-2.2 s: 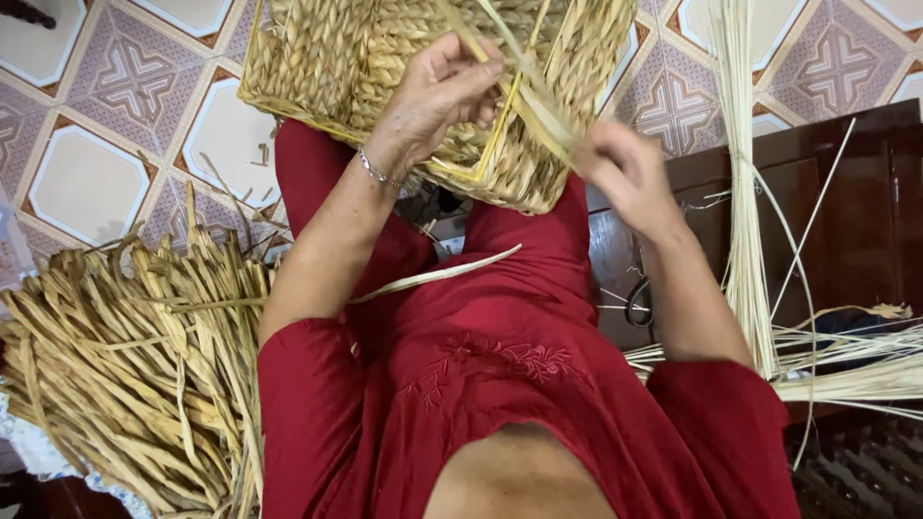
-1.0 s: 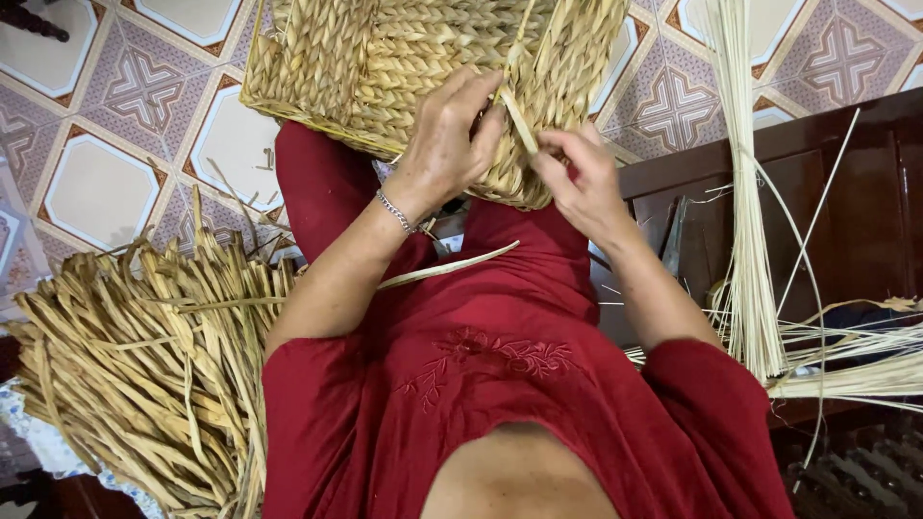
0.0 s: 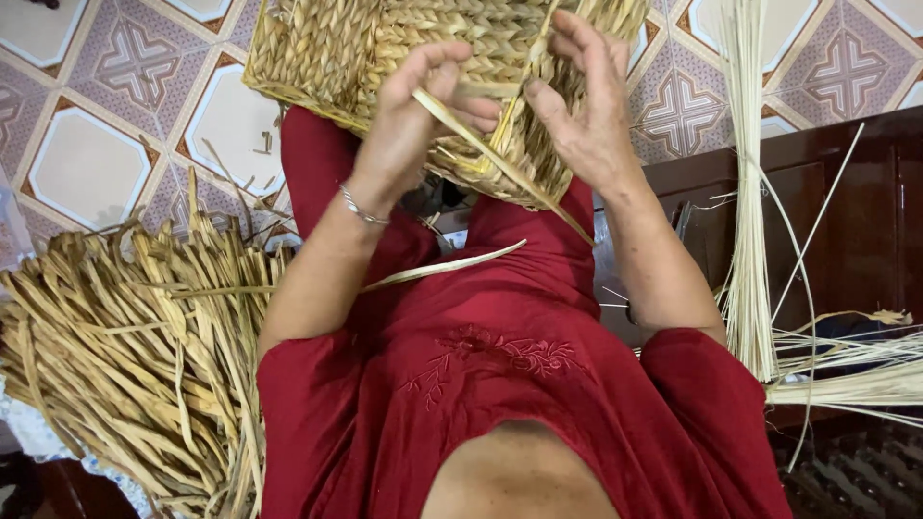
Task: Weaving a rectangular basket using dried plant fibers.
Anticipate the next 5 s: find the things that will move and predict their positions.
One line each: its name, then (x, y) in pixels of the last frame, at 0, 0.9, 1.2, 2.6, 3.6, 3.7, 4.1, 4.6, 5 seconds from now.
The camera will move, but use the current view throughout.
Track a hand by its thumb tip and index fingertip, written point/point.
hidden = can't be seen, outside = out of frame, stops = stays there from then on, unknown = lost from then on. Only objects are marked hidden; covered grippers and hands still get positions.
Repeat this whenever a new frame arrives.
flat dried fiber strand: (483, 148) (323, 73) (277, 64) (404, 45) (450, 34) (513, 110) (580, 215) (552, 173) (550, 166)
left hand: (450, 56)/(470, 49) (114, 40)/(22, 38) (147, 58)/(76, 9) (504, 98)/(489, 60) (513, 105)/(510, 82) (514, 111)/(507, 86) (510, 115)/(505, 85) (506, 117)/(504, 108) (512, 118)/(503, 118)
right hand: (538, 89)/(560, 29) (520, 113)/(557, 48) (525, 119)/(563, 47) (518, 115)/(558, 43) (587, 186)/(592, 187) (624, 225)/(628, 227) (655, 325)/(673, 326) (590, 203)/(583, 179) (564, 179)/(565, 196)

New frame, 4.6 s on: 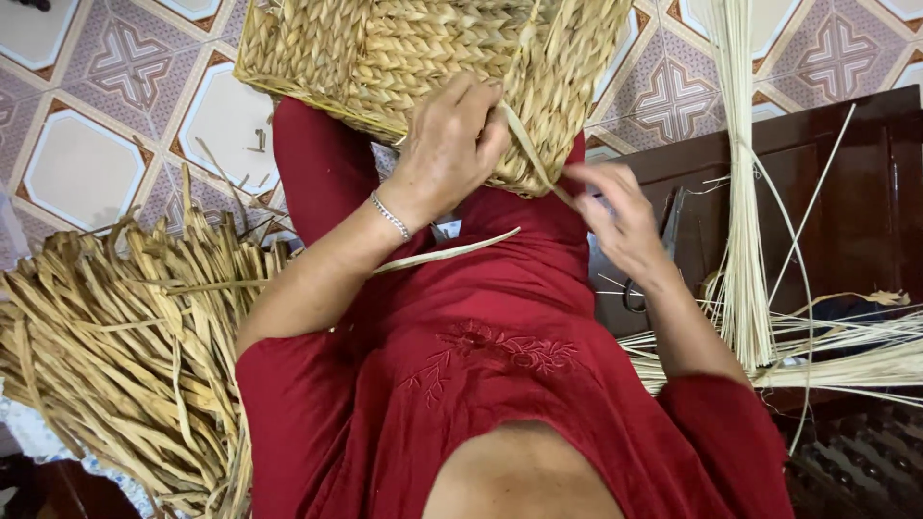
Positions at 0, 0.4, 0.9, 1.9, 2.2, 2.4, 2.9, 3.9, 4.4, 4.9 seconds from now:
rectangular woven basket: (430, 65) (427, 67) (425, 66) (435, 68) (445, 65) (447, 56) (469, 54) (457, 45) (454, 44) (449, 44)
flat dried fiber strand: (541, 170) (539, 162) (486, 155) (353, 33) (343, 26) (329, 21) (332, 27) (375, 64) (372, 64) (508, 61)
left hand: (494, 115)/(491, 106) (500, 115)/(491, 115) (492, 101)/(471, 124) outside outside outside outside (524, 71)/(498, 52) (524, 68)/(523, 32) (488, 38)/(490, 25)
right hand: (580, 199)/(573, 175) (554, 175)/(554, 192) (513, 182)/(519, 187) (542, 69)/outside (571, 47)/(591, 22) (558, 87)/outside (560, 101)/(589, 1) (543, 93)/(559, 78) (546, 95)/(552, 66) (643, 121)/(643, 124)

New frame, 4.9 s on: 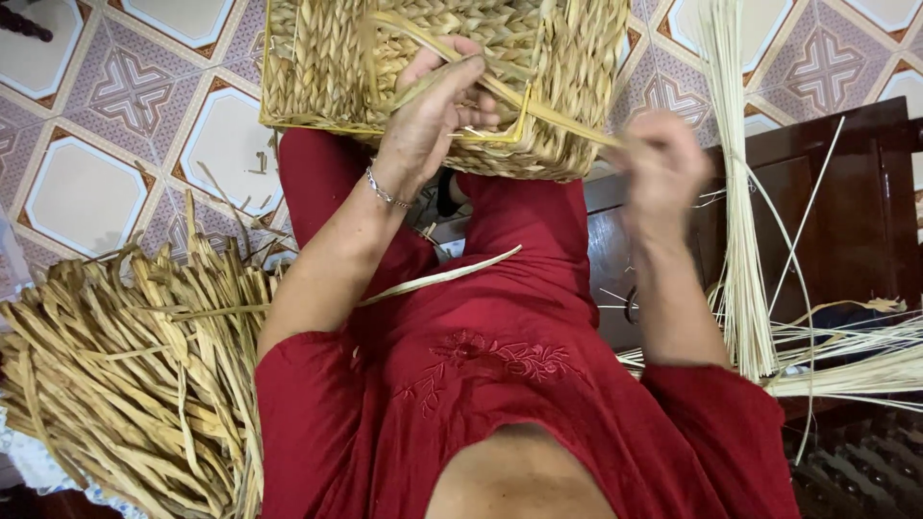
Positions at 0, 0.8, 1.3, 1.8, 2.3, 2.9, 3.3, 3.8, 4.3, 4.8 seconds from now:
flat dried fiber strand: (498, 87) (601, 186) (555, 151) (579, 106) (480, 130) (364, 74) (333, 61) (324, 53) (343, 59) (351, 61)
left hand: (476, 66)/(478, 54) (530, 119)/(537, 66) (518, 120)/(507, 93) (533, 124)/(519, 107) (465, 63)/(479, 75) (254, 43)/(274, 46) (144, 13)/outside (172, 36)/(170, 29) (483, 96)/(475, 69) (498, 99)/(471, 70)
right hand: (631, 139)/(631, 142) (734, 261)/(744, 239) (548, 152)/(557, 145) (593, 93)/(571, 104) (532, 84)/(546, 21) (532, 80)/(548, 16) (535, 119)/(551, 20) stops

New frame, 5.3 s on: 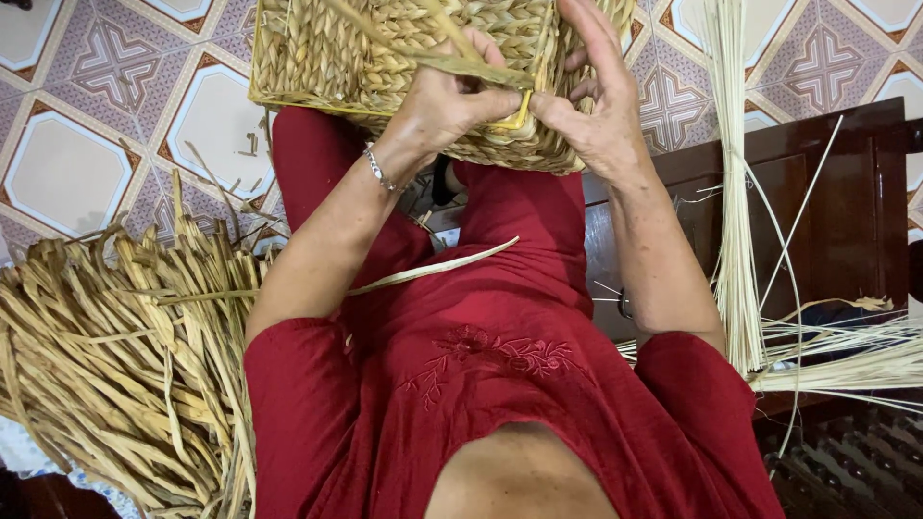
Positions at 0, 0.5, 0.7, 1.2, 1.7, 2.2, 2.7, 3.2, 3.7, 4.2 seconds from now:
flat dried fiber strand: (382, 40) (374, 49) (371, 50) (410, 34) (608, 183) (568, 167) (555, 161) (491, 167) (308, 118) (273, 66)
left hand: (515, 99)/(495, 75) (507, 102)/(513, 69) (516, 100)/(511, 79) (512, 98)/(509, 84) (515, 105)/(516, 79) (530, 122)/(525, 93) (522, 135)/(513, 94) (491, 115)/(509, 89) (300, 72)/(331, 74) (170, 43)/(155, 9)
right hand: (537, 109)/(566, 11) (534, 104)/(546, 83) (542, 108)/(547, 84) (577, 136)/(583, 143) (702, 276)/(710, 279) (623, 187)/(616, 159) (572, 175)/(571, 188) (543, 93)/(518, 69) (539, 90)/(530, 69) (538, 113)/(540, 47)

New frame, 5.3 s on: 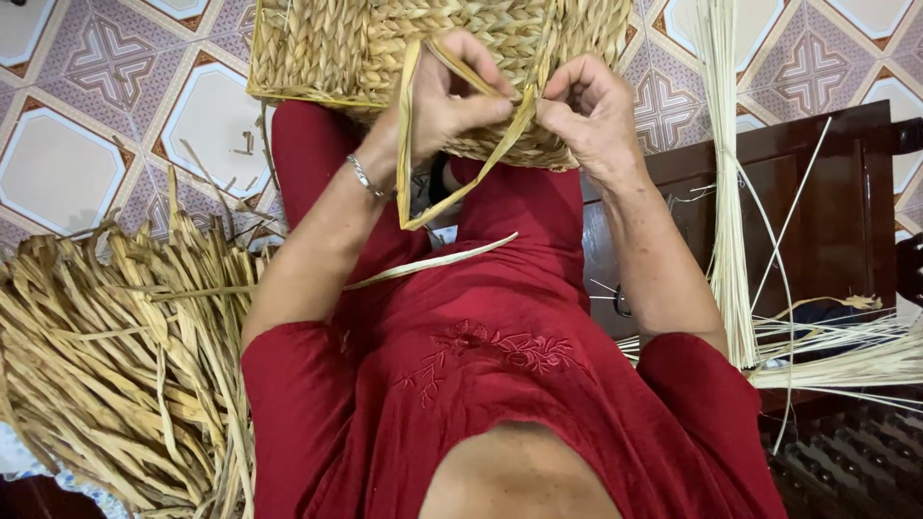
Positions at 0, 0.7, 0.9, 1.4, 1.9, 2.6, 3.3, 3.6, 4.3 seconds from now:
flat dried fiber strand: (404, 166) (380, 150) (375, 151) (540, 111) (608, 187) (561, 151) (567, 170) (576, 181) (348, 147)
left hand: (506, 104)/(486, 77) (516, 100)/(514, 71) (513, 98)/(516, 70) (500, 91)/(501, 80) (518, 131)/(517, 107) (520, 120)/(513, 74) (529, 122)/(522, 102) (528, 130)/(519, 94) (370, 64)/(382, 59)
right hand: (539, 103)/(553, 90) (532, 118)/(543, 95) (534, 123)/(539, 97) (669, 153)/(660, 150) (689, 268)/(691, 271) (571, 153)/(559, 170) (576, 197)/(589, 210) (591, 214)/(607, 225) (510, 144)/(568, 59)

